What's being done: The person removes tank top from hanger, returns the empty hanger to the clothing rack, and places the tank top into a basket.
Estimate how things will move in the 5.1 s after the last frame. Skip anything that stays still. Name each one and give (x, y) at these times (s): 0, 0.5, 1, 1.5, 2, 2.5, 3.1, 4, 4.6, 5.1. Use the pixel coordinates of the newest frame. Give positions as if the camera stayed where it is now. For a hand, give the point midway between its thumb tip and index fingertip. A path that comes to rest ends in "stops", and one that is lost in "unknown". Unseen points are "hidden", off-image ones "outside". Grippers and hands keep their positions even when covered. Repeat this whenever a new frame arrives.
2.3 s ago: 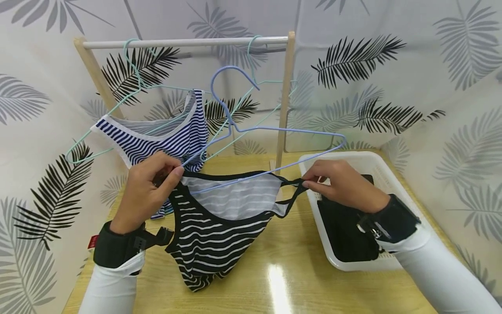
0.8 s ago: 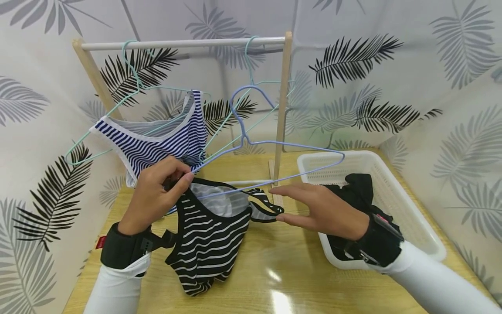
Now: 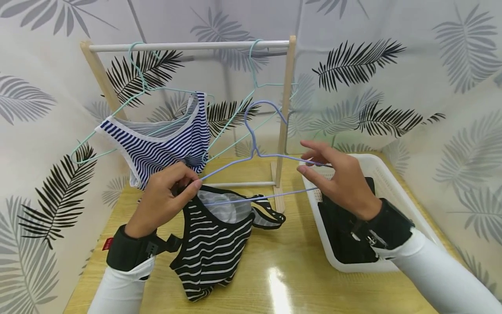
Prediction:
black tank top with white stripes: (215, 239) (218, 241) (221, 237) (218, 240) (221, 242) (221, 243) (226, 248) stops
lavender-blue wire hanger: (256, 167) (261, 168) (265, 168) (279, 163) (285, 163) (295, 156) (296, 155) (270, 166) (265, 167) (251, 159)
left hand: (204, 182) (208, 184) (209, 183) (199, 183) (195, 191) (190, 195) (199, 203) (221, 179) (213, 176) (199, 170)
right hand: (299, 158) (305, 166) (309, 165) (321, 160) (328, 160) (333, 157) (335, 157) (314, 165) (308, 166) (308, 160)

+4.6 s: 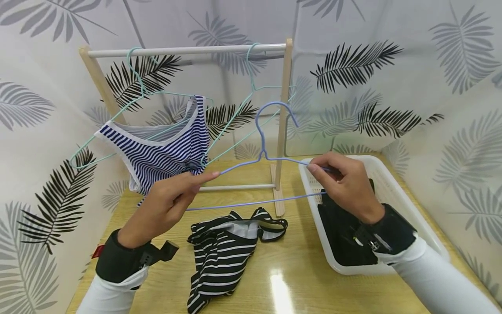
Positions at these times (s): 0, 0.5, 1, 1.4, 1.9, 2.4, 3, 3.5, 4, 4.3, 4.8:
lavender-blue wire hanger: (264, 169) (250, 161) (209, 130) (179, 102) (147, 87) (137, 88) (180, 85) (202, 89) (209, 101) stops
left hand: (212, 179) (198, 173) (159, 153) (128, 131) (94, 113) (89, 114) (143, 107) (170, 110) (177, 119) (177, 122) (179, 124)
right hand: (306, 167) (307, 162) (313, 146) (293, 141) (280, 127) stops

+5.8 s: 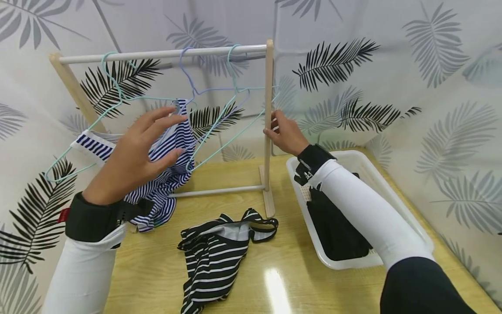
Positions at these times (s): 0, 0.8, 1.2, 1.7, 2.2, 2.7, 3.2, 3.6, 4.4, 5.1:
black tank top with white stripes: (216, 256) (216, 256) (216, 256) (216, 256) (216, 256) (216, 256) (216, 256) (222, 258) (221, 263) (225, 267)
left hand: (189, 138) (226, 188) (233, 214) (232, 221) unknown
right hand: (266, 129) (292, 139) (303, 152) (306, 160) (305, 160) (306, 164) (307, 165) (308, 166) (314, 169) (344, 171)

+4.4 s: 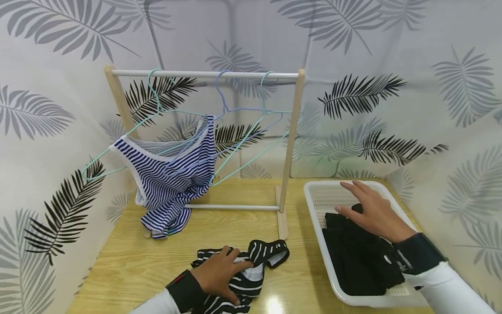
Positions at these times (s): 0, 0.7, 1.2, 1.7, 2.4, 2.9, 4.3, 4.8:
black tank top with white stripes: (241, 279) (244, 284) (245, 284) (244, 286) (241, 249) (260, 220) (379, 218) (378, 231)
left hand: (249, 274) (248, 280) (246, 281) (248, 280) (253, 229) (272, 199) (386, 190) (376, 211)
right hand: (334, 193) (365, 199) (395, 214) unknown

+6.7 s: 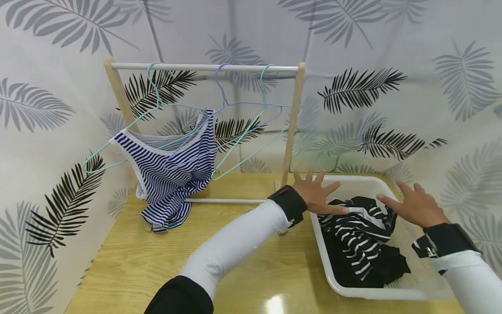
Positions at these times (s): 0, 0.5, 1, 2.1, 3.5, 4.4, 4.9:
navy and white striped tank top: (172, 170) (172, 170) (172, 170) (172, 170) (171, 168) (135, 163) (135, 186)
mint green wire hanger: (161, 121) (161, 121) (161, 121) (161, 121) (158, 117) (96, 97) (104, 122)
left hand: (337, 193) (307, 184) (274, 174) (154, 126) (133, 132) (59, 123) unknown
right hand: (380, 187) (357, 171) (327, 167) (295, 159) (287, 138) stops

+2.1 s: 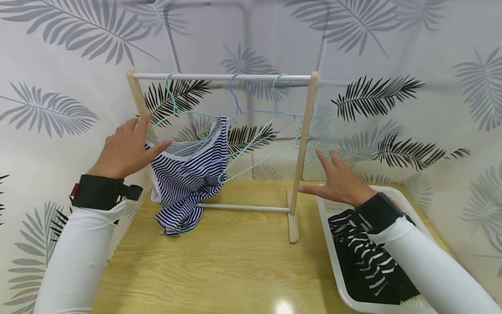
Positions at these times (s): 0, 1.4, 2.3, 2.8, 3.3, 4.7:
navy and white striped tank top: (186, 174) (185, 172) (152, 166) (151, 189) (149, 215) (233, 251)
mint green wire hanger: (177, 126) (174, 124) (119, 105) (125, 128) (132, 152) (248, 208)
left hand: (170, 131) (150, 138) (85, 129) unknown
right hand: (306, 166) (299, 145) stops

